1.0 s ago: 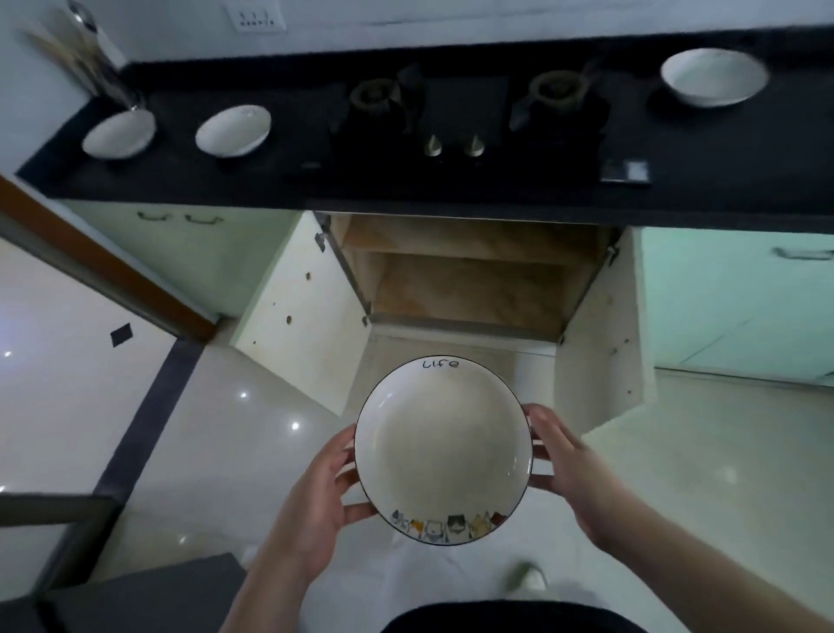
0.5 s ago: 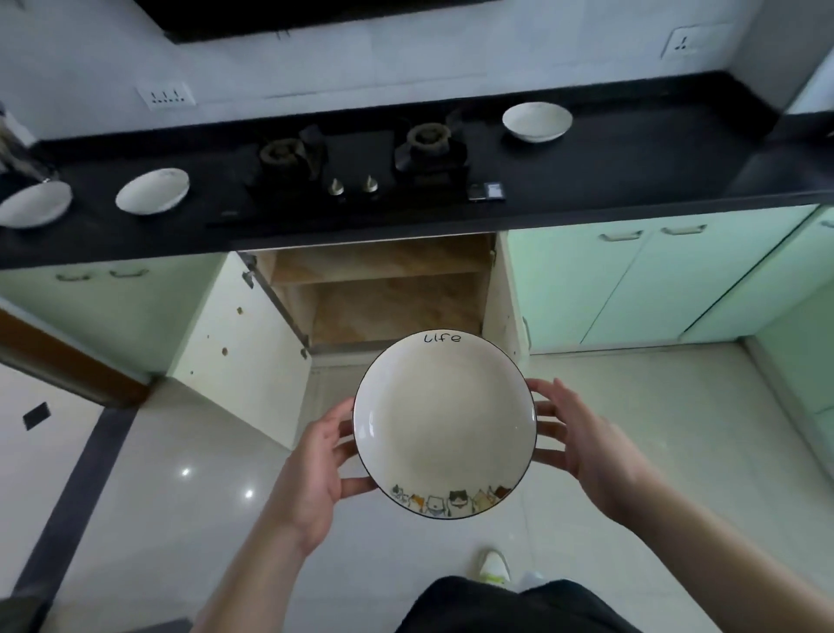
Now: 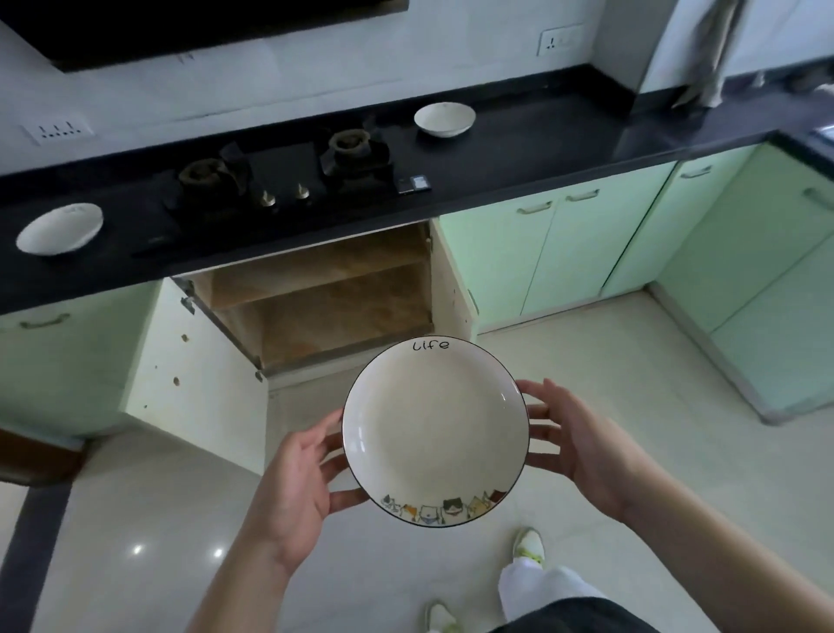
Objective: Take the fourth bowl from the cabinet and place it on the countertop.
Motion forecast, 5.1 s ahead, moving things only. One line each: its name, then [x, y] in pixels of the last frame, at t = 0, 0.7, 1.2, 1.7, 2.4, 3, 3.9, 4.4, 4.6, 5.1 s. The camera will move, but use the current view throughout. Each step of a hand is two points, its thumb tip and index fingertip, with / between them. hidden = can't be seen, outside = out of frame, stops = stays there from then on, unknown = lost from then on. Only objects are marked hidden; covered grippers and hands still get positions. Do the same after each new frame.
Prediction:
white bowl with cartoon cats: [435, 431] [756, 390] [769, 318] [680, 218] [644, 146] [591, 119] [562, 111] [555, 106] [553, 104] [546, 96]
left hand: [319, 429]/[357, 407] [646, 355]/[664, 341] [677, 295]/[693, 284] [606, 206]/[625, 198] [591, 134]/[601, 131] [551, 117]/[558, 117] [527, 107]/[526, 117] [523, 103]/[526, 104] [521, 103]/[525, 102] [518, 96]/[520, 96]
right hand: [536, 384]/[504, 390] outside outside [777, 197]/[735, 209] [707, 129]/[684, 137] [631, 96]/[617, 107] [596, 94]/[587, 101] [586, 90]/[577, 103] [585, 88]/[574, 102] [576, 78]/[567, 96]

